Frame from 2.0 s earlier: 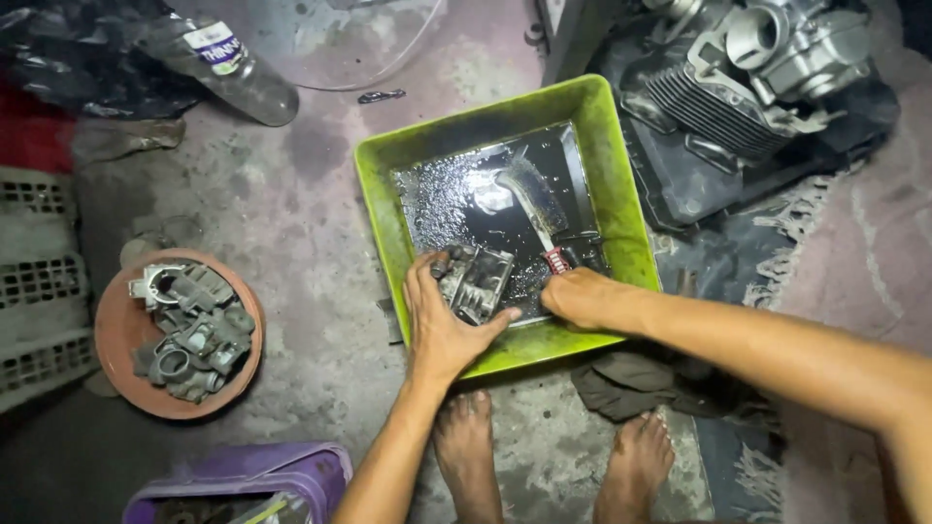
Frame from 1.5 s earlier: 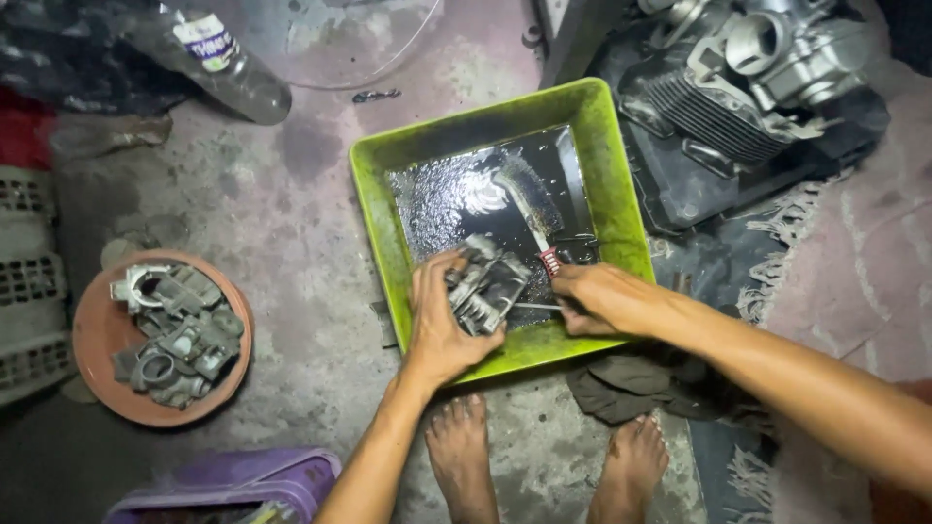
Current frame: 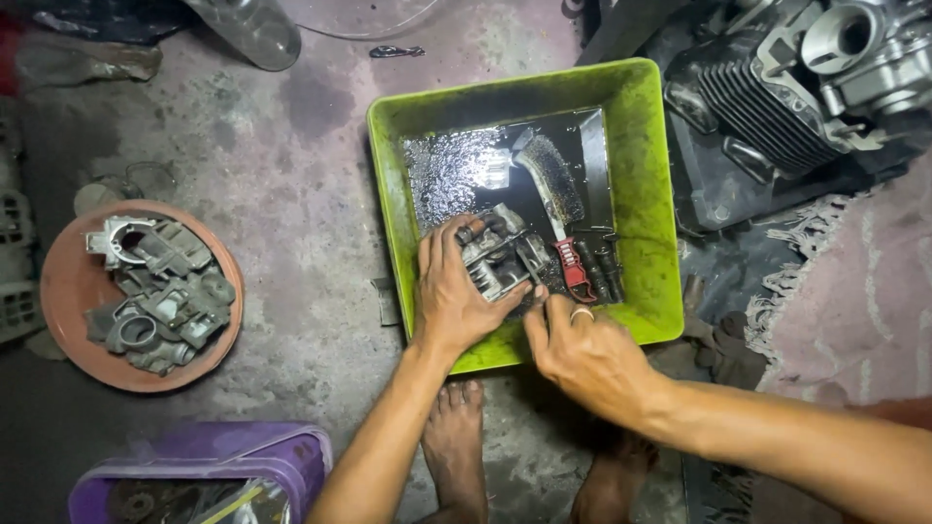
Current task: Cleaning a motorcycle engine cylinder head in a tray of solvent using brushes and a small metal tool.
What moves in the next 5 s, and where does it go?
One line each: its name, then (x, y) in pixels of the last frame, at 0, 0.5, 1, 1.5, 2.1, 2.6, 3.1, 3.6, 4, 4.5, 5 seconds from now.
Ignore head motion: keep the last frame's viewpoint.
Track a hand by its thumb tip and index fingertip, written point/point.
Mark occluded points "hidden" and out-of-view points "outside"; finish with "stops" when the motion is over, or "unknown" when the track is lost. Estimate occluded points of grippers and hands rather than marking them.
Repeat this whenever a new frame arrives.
finned metal cylinder head: (499, 255) (508, 263) (504, 272) (504, 279) (507, 280) (507, 283) (508, 276) stops
green-handled screwdriver: (542, 291) (593, 287) (594, 330) (574, 339) (544, 337) (548, 328) (551, 310) (547, 306) (545, 301) (539, 302) (527, 305)
left hand: (525, 290)/(472, 222) (530, 309)/(489, 233) (524, 325)/(485, 239) (496, 332)/(492, 258) (506, 333)/(496, 259) (505, 336)/(501, 260) (498, 334)/(504, 252) (498, 329)/(503, 250) (496, 330)/(509, 252) (493, 335)/(518, 263) (494, 334)/(516, 256)
right hand: (560, 332)/(544, 310) (605, 312)/(598, 305) (609, 360)/(603, 337) (587, 368)/(583, 348) (580, 395)/(545, 340) (589, 373)/(551, 326) (585, 346)/(569, 320) (585, 350)/(556, 306) (582, 321)/(554, 301) (564, 302)/(557, 304) (547, 311)/(558, 315)

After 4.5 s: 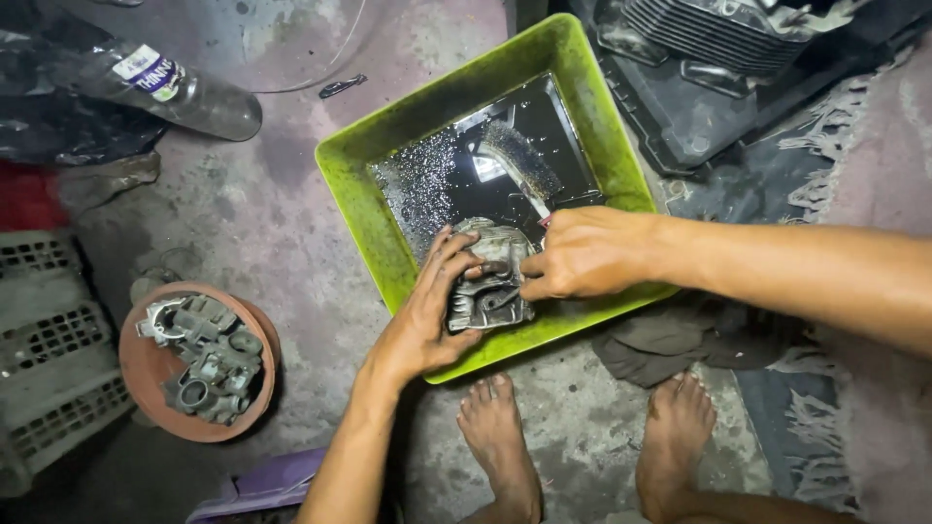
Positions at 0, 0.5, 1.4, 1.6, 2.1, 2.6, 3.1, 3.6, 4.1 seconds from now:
finned metal cylinder head: (488, 275) (480, 274) (497, 293) (501, 288) (493, 288) (494, 285) (488, 292) stops
green-handled screwdriver: (520, 291) (506, 298) (542, 333) (551, 317) (563, 328) (561, 331) (577, 342) (567, 338) (535, 323)
left hand: (483, 333)/(480, 261) (481, 334)/(474, 256) (512, 338)/(483, 281) (512, 340)/(506, 283) (506, 343)/(504, 282) (512, 341)/(517, 280) (512, 341)/(505, 278) (506, 340)/(483, 281) (508, 346)/(480, 279)
right hand: (543, 285)/(539, 288) (526, 299)/(540, 300) (547, 340)/(539, 335) (571, 324)/(558, 326) (597, 356)/(571, 338) (592, 361)/(580, 352) (612, 345)/(585, 346) (598, 373)/(582, 340) (572, 363)/(544, 331)

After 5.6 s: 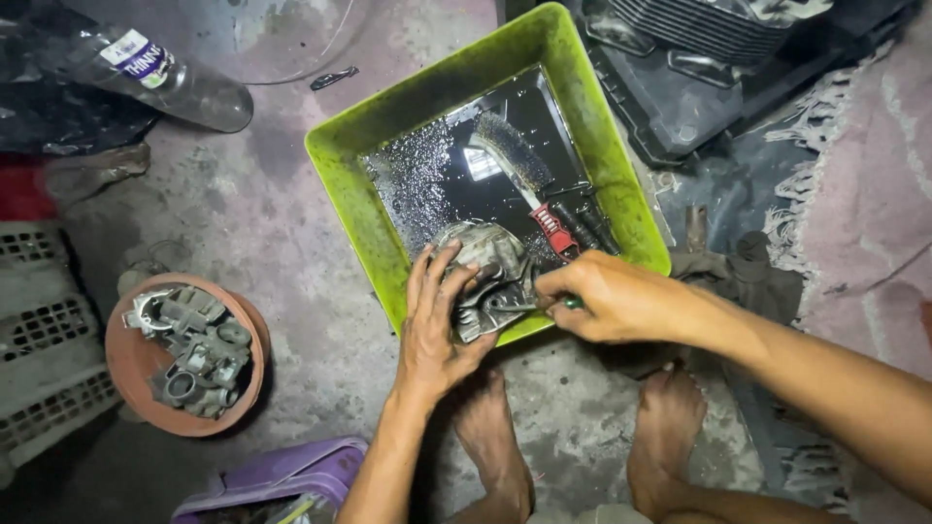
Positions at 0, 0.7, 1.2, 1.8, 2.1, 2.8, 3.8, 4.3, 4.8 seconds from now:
green-handled screwdriver: (553, 304) (549, 300) (521, 328) (519, 334) (515, 331) (511, 326) (525, 314) (535, 315) (515, 294)
right hand: (560, 320)/(549, 319) (559, 323)/(543, 321) (557, 353)/(522, 336) (539, 369)/(526, 355) (541, 366)/(526, 353) (525, 369)/(513, 350) (558, 335)/(538, 328) (577, 345)/(550, 324) (549, 303)/(534, 309)

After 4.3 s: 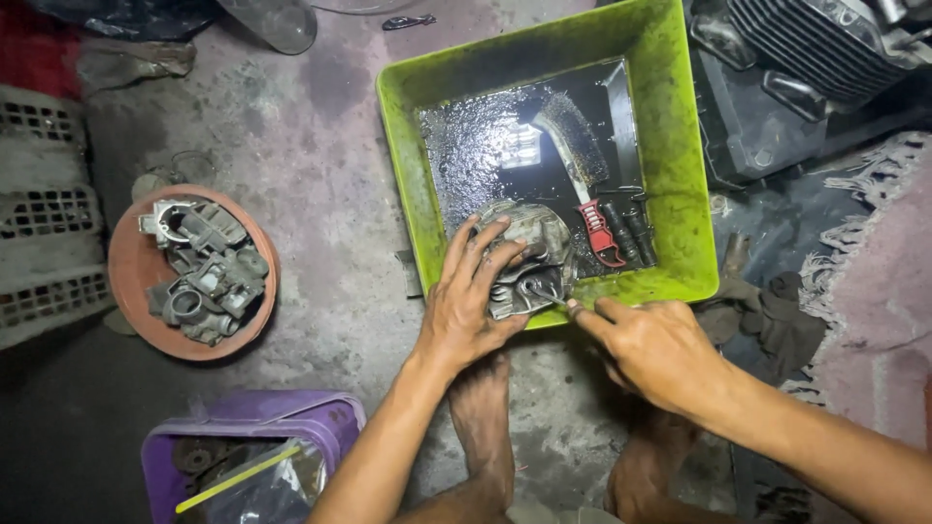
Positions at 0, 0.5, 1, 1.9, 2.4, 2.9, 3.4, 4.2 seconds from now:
green-handled screwdriver: (568, 304) (556, 279) (588, 272) (590, 306) (593, 303) (572, 320) (633, 301) (580, 259)
left hand: (525, 312)/(523, 245) (526, 313)/(527, 246) (524, 315)/(523, 247) (539, 318)/(548, 245) (538, 317)/(542, 242) (540, 314)/(529, 236) (536, 299)/(510, 224) (538, 301)/(547, 219)
right hand: (605, 342)/(581, 316) (590, 295)/(571, 298) (613, 284)/(608, 281) (647, 328)/(619, 320) (637, 341)/(602, 329) (590, 351)/(581, 330) (638, 316)/(631, 298) (627, 304)/(605, 299)

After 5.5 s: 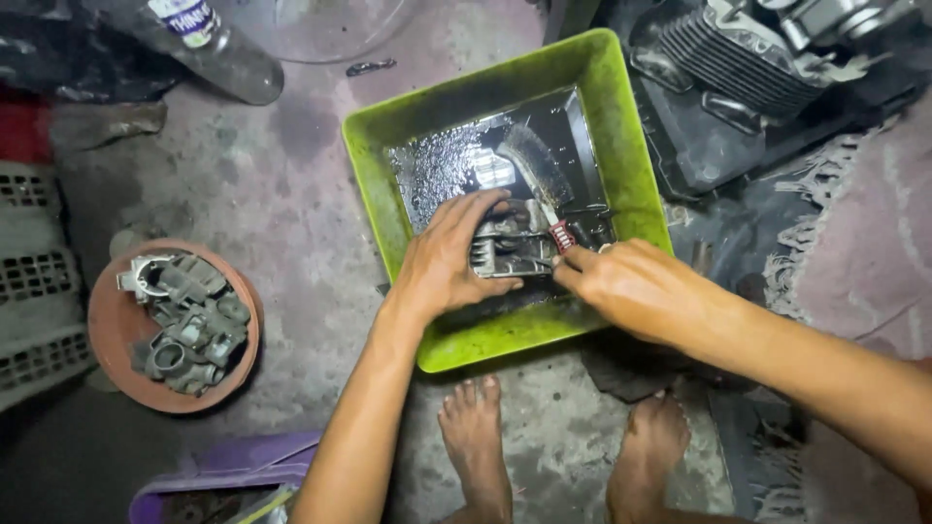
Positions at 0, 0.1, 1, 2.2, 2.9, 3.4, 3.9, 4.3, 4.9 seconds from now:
finned metal cylinder head: (510, 239) (510, 239) (491, 235) (498, 243) (498, 236) (505, 234) (504, 236) (504, 236) (502, 258)
green-handled screwdriver: (553, 263) (556, 266) (545, 228) (540, 240) (538, 258) (554, 254) (538, 260) (542, 240) (587, 290)
left hand: (507, 288)/(508, 191) (503, 290)/(504, 188) (502, 285)/(473, 184) (492, 290)/(483, 191) (490, 294)/(484, 191) (495, 291)/(487, 189) (498, 292)/(486, 194) (504, 289)/(482, 193) (526, 303)/(456, 245)
right hand: (597, 279)/(574, 279) (593, 279)/(572, 279) (631, 220)/(557, 199) (587, 252)/(573, 237) (588, 286)/(555, 269) (568, 271)/(553, 258) (563, 281)/(547, 272) (552, 256)/(541, 246) (585, 306)/(576, 280)

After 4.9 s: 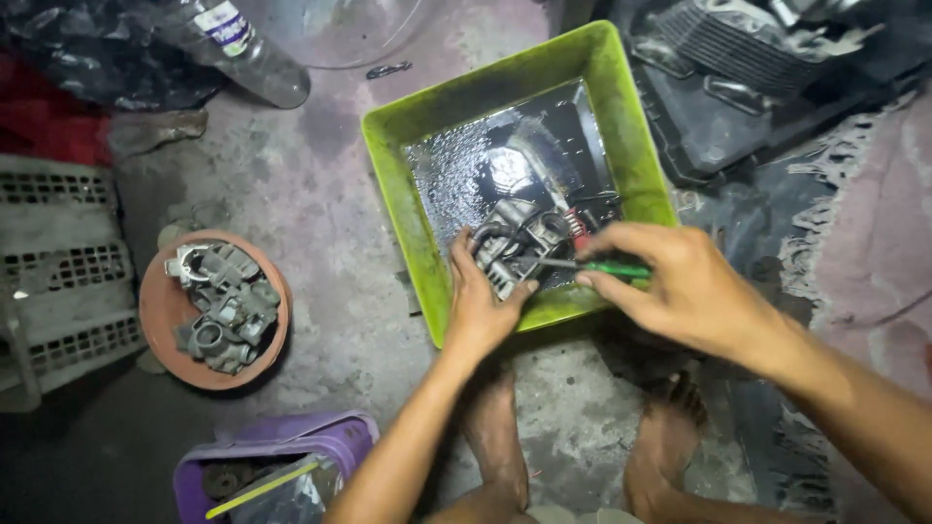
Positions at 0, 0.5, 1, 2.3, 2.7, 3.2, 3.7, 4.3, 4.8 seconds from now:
finned metal cylinder head: (514, 246) (512, 254) (503, 259) (503, 250) (520, 238) (516, 242) (516, 265) (520, 253) (517, 257)
green-handled screwdriver: (590, 268) (577, 291) (557, 301) (559, 236) (592, 223) (597, 241) (581, 224) (548, 254) (567, 241)
left hand: (537, 288)/(471, 234) (522, 306)/(476, 202) (540, 284)/(446, 233) (503, 255)/(465, 244) (483, 218)/(473, 225) (511, 219)/(467, 223) (502, 240)/(479, 246) (520, 222)/(501, 230) (515, 229)/(502, 243)
right hand: (589, 283)/(579, 259) (580, 310)/(579, 297) (560, 322)/(563, 313) (549, 240)/(543, 234) (576, 233)/(575, 215) (580, 245)/(580, 237) (561, 228)/(567, 220) (546, 251)/(545, 246) (555, 243)/(559, 233)

